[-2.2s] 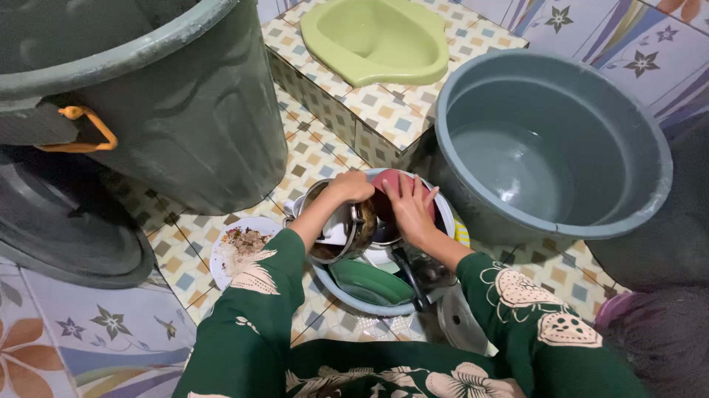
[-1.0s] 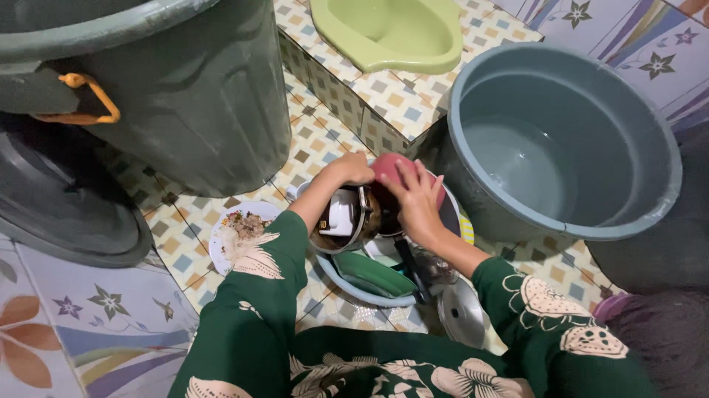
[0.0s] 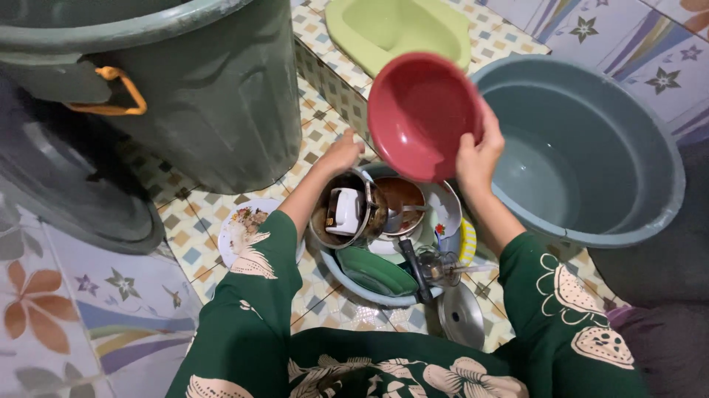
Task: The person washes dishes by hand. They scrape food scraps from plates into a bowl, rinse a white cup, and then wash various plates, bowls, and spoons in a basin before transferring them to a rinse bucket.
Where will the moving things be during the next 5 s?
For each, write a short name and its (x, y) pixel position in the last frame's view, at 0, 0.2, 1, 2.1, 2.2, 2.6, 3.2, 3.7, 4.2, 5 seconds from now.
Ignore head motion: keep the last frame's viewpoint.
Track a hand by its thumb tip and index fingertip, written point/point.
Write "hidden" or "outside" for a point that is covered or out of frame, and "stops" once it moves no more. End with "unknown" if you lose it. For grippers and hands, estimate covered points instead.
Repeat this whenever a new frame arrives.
red plastic bowl: (425, 116) (396, 91) (216, 233) (296, 319) (296, 316) (300, 324) stops
white floral plate: (249, 230) (249, 230) (249, 230) (249, 230) (249, 230) (249, 230) (253, 227) (264, 230) (263, 229) (219, 297)
metal spoon with red accent: hidden hidden hidden hidden hidden (391, 94) (284, 245) (288, 237) (290, 242) (271, 248)
left hand: (363, 147)/(352, 127) (333, 107)/(332, 108) (166, 209)/(162, 202) (258, 324)/(247, 308) (258, 322)/(249, 308) (259, 273)/(245, 266) (233, 236)/(227, 237) (238, 237)/(247, 236) (242, 237)/(237, 237) (199, 279)/(202, 264)
right hand: (470, 135)/(479, 92) (446, 116)/(454, 83) (376, 150)/(369, 151) (428, 191)/(435, 175) (434, 175)/(445, 162) (424, 111)/(419, 109) (304, 261)/(297, 259) (302, 257)/(297, 251) (308, 262)/(301, 255) (303, 268)/(286, 249)

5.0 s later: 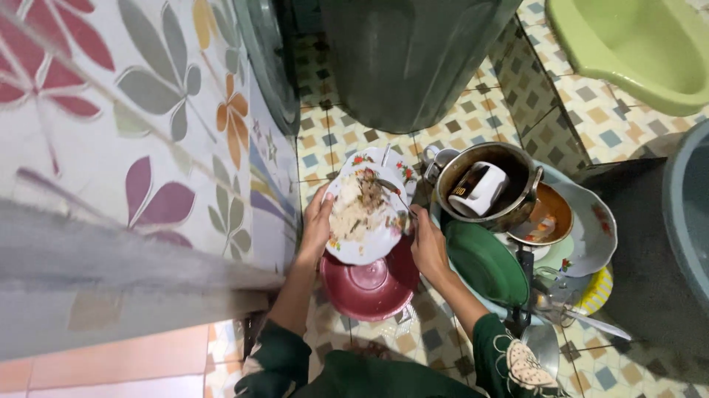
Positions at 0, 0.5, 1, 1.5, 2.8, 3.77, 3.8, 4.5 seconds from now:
white floral plate: (364, 214) (339, 282) (350, 274) (345, 254) (318, 250) (315, 253) (315, 253) (315, 239)
metal spoon with red accent: (400, 199) (388, 246) (385, 246) (371, 241) (379, 227) (375, 220) (372, 217) (382, 212)
left hand: (330, 194)/(333, 184) (331, 232)/(338, 219) (337, 230)/(343, 218) (340, 223)/(348, 212) (333, 221)/(339, 207) (326, 222)/(331, 210) stops
right hand: (419, 232)/(414, 207) (411, 265)/(392, 240) (407, 246)/(386, 229) (394, 246)/(376, 237) (407, 234)/(391, 226) (410, 225)/(393, 214) stops

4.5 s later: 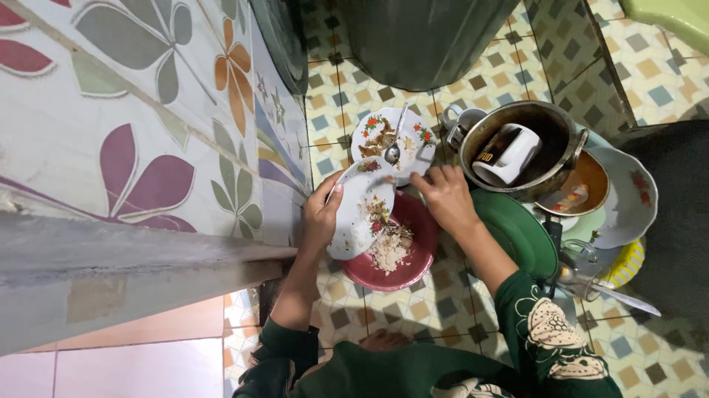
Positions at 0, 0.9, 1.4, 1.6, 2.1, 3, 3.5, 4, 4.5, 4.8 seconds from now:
white floral plate: (361, 208) (371, 210) (373, 202) (373, 203) (366, 196) (361, 193) (355, 185) (419, 157) (704, 146) outside
metal spoon with red accent: (401, 179) (391, 187) (381, 219) (389, 222) (394, 220) (401, 219) (404, 200) (459, 163) (677, 179) outside
left hand: (339, 185)/(344, 172) (345, 188)/(350, 174) (344, 189)/(349, 172) (342, 190)/(347, 173) (340, 185)/(344, 166) (334, 183)/(336, 164) (319, 176)/(325, 157) (351, 141)/(363, 126) (616, 79)/(634, 76) outside
right hand: (429, 190)/(414, 178) (431, 201)/(414, 188) (411, 215)/(391, 205) (429, 210)/(405, 204) (430, 215)/(411, 208) (430, 219)/(415, 214) (432, 209)/(422, 205) (504, 173)/(501, 156) outside outside

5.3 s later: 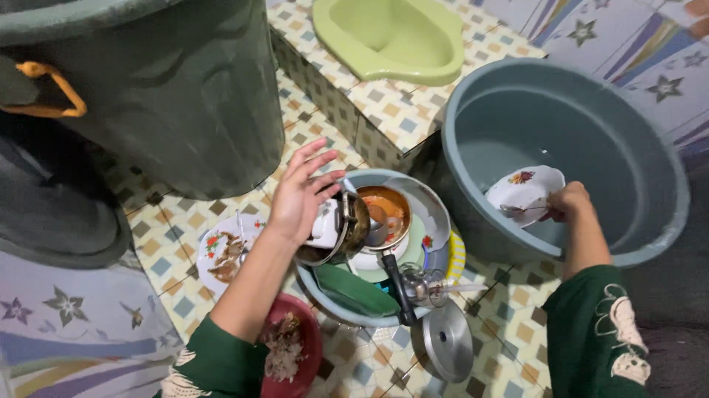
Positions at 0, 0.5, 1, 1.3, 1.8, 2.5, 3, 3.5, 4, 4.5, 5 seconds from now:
scorched metal pot: (338, 227) (338, 227) (338, 227) (309, 219) (302, 204) (542, 135) (557, 207) (545, 175) stops
white mug with a number 3: (323, 224) (323, 224) (328, 220) (305, 211) (265, 228) (298, 228) (398, 199) (468, 185) (533, 160) (525, 212) (519, 234)
white floral plate: (525, 196) (486, 185) stops
metal spoon with red accent: (523, 209) (545, 148) (357, 160) (346, 164) (363, 135) (675, 112) (638, 160) (590, 106) (615, 86) (513, 175) (496, 217)
left hand: (315, 161)/(323, 142) (281, 202)/(282, 187) (327, 203)/(324, 213) (287, 192)/(289, 206) (231, 230)/(226, 243) (264, 209)/(261, 224) (376, 166)/(377, 177) (428, 163)/(433, 173) (471, 147)/(478, 129) (451, 177)/(461, 163) (403, 172)/(410, 157)
right hand: (547, 201)/(551, 206) (571, 156)/(558, 163) (351, 205)/(373, 206) (353, 209)/(369, 193) (360, 188)/(375, 178) (623, 148)/(652, 145) (599, 190)/(635, 184) (554, 160)/(573, 158) (559, 151)/(595, 143) (529, 206)/(529, 187) (523, 235)/(512, 223)

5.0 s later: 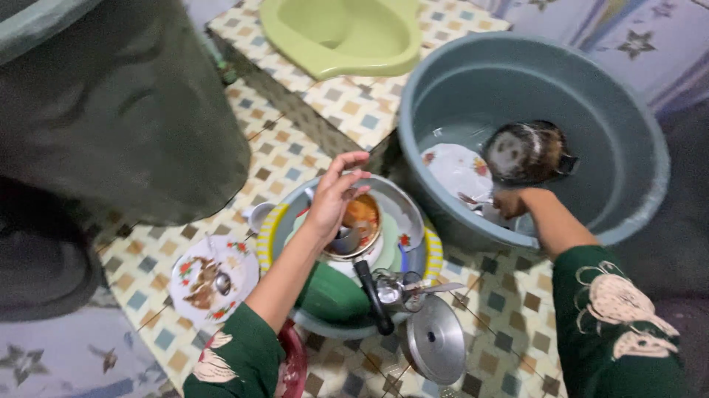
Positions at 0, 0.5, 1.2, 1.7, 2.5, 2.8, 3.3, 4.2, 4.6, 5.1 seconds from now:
metal spoon with red accent: (476, 202) (492, 101) (332, 194) (319, 163) (300, 181) (309, 179) (306, 184) (320, 166) (318, 175) (315, 181)
translucent plastic cup: (345, 239) (345, 239) (336, 233) (346, 221) (336, 232) (340, 230) (337, 232) stops
small pale plastic spoon: (311, 198) (327, 223) (324, 215) (293, 196) hidden hidden (324, 221) stops
left hand: (357, 174)/(363, 159) (312, 225)/(322, 204) (309, 214)/(315, 205) (293, 213)/(297, 205) (314, 235)/(319, 221) (306, 233)/(316, 214) (324, 224)/(326, 214) (321, 224)/(320, 218) (314, 220)/(321, 216) (314, 220)/(313, 215)
right hand: (504, 218)/(493, 207) (499, 152)/(503, 144) (364, 225)/(360, 212) (345, 201)/(351, 184) (335, 214)/(335, 195) (341, 216)/(343, 195) (336, 219)/(340, 200) (339, 216)/(352, 194) (340, 216)/(351, 198) (337, 222)/(349, 203)

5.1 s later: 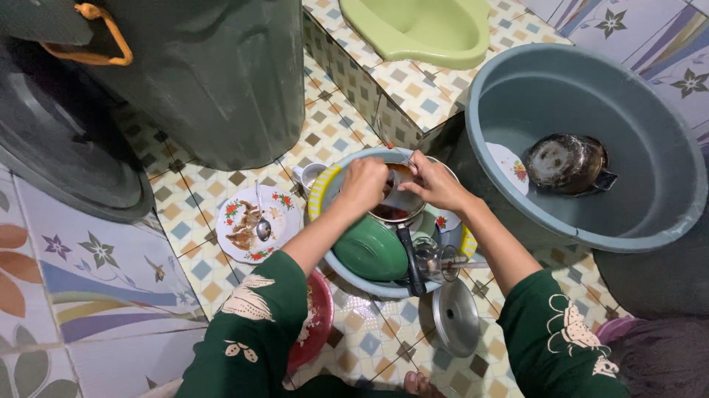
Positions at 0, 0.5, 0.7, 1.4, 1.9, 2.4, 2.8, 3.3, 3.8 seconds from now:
metal spoon with red accent: (390, 145) (410, 129) (405, 142) (386, 135) (434, 116) (540, 66) (628, 76) (547, 114) (516, 137)
translucent plastic cup: (403, 191) (407, 191) (407, 191) (409, 189) (412, 179) (461, 134) (547, 131) (521, 163) (501, 182)
small pale plastic spoon: (386, 186) (386, 185) (385, 183) (383, 174) (382, 167) hidden hidden hidden hidden
left hand: (378, 183)/(378, 179) (384, 186)/(385, 183) (376, 190)/(384, 186) (378, 186)/(385, 181) (365, 164)/(367, 159) (425, 148)/(447, 113) (499, 149)/(508, 119) (507, 166)/(503, 159) (505, 168)/(510, 150)
right hand: (402, 188)/(418, 171) (411, 181)/(430, 167) (411, 182)/(427, 169) (405, 178)/(415, 160) (428, 166)/(443, 157) (501, 125)/(521, 116) (577, 124)/(598, 117) (533, 157)/(540, 147) (508, 176)/(514, 163)

